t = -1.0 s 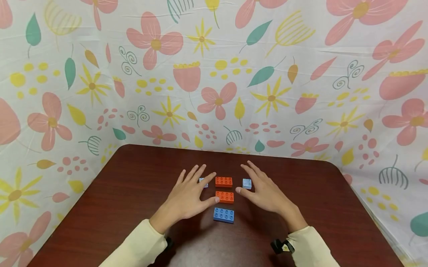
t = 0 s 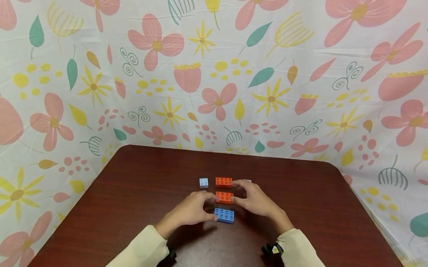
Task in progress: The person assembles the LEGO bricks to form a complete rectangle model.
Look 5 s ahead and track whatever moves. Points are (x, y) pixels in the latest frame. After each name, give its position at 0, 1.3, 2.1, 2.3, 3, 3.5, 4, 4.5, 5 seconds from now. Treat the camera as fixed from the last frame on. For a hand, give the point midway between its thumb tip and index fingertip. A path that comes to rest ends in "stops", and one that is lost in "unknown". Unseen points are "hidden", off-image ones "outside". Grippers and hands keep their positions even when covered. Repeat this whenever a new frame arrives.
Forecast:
blue 2x4 LEGO brick: (224, 216) (223, 214) (210, 203) (208, 202) (210, 205) (214, 212) (213, 215) stops
orange 2x4 LEGO brick: (225, 197) (225, 197) (228, 198) (231, 198) (237, 206) (236, 214) (234, 217) stops
left hand: (225, 210) (227, 213) (214, 204) (213, 203) (214, 206) (218, 213) (217, 217) stops
right hand: (238, 191) (236, 197) (238, 199) (241, 199) (247, 208) (246, 215) (243, 218) stops

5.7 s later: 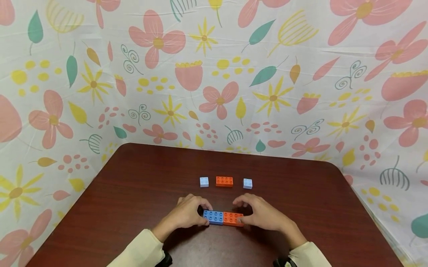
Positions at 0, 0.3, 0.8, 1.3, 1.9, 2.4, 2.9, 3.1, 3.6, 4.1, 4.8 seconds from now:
orange 2x4 LEGO brick: (225, 181) (225, 181) (225, 181) (225, 181) (224, 181) (227, 178) (229, 180) (228, 183) (229, 192) (228, 205) (226, 213)
right hand: (242, 212) (239, 189) (232, 178) (231, 181) (232, 182) (233, 179) (236, 182) (235, 185) (236, 194) (235, 207) (233, 215)

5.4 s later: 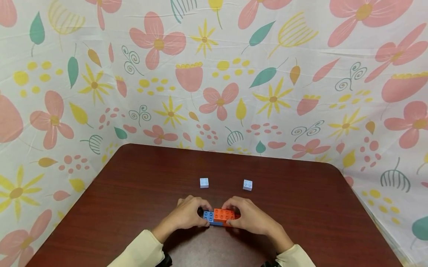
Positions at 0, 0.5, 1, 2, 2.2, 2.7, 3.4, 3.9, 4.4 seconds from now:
left hand: (217, 220) (225, 214) stops

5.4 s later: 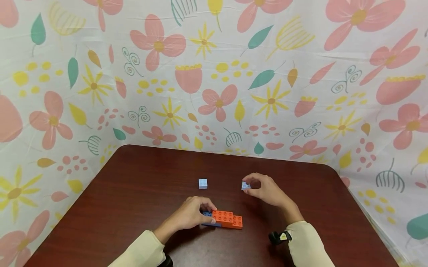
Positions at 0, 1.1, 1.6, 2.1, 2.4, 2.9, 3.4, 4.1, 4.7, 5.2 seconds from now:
light blue 2x2 LEGO brick: (246, 185) (246, 186) (247, 186) (245, 187) (244, 189) (242, 205) (239, 216) stops
right hand: (250, 187) (252, 185) (252, 186) (251, 187) (250, 189) (248, 205) (244, 216) (243, 219) stops

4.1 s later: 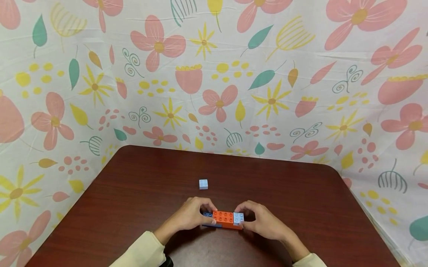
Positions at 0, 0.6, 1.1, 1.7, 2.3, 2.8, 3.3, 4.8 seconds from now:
left hand: (224, 217) (224, 218) (224, 217) (224, 217) (217, 190) (214, 181) (214, 183) (214, 189)

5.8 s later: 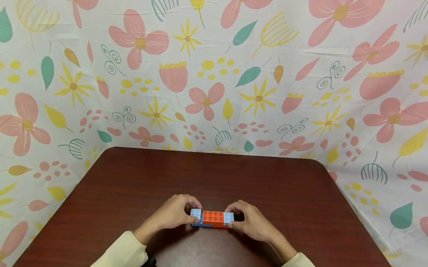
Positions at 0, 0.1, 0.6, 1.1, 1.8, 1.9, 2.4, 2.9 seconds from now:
blue 2x4 LEGO brick: (201, 225) (201, 225) (201, 225) (201, 225) (201, 225) (201, 225) (205, 209) (207, 202)
orange 2x4 LEGO brick: (223, 225) (223, 225) (223, 225) (223, 225) (223, 225) (223, 225) (226, 209) (227, 202)
orange 2x4 LEGO brick: (213, 217) (213, 217) (213, 217) (213, 217) (213, 217) (213, 217) (216, 200) (217, 194)
light blue 2x2 LEGO brick: (229, 217) (229, 217) (229, 217) (229, 217) (229, 217) (229, 217) (231, 201) (231, 194)
light blue 2x2 LEGO brick: (196, 214) (196, 215) (197, 216) (197, 216) (197, 217) (197, 217) (201, 199) (204, 194)
left hand: (207, 215) (207, 216) (209, 216) (209, 217) (209, 218) (209, 218) (213, 200) (215, 192)
right hand: (233, 219) (233, 219) (233, 219) (234, 219) (233, 219) (233, 219) (236, 201) (236, 194)

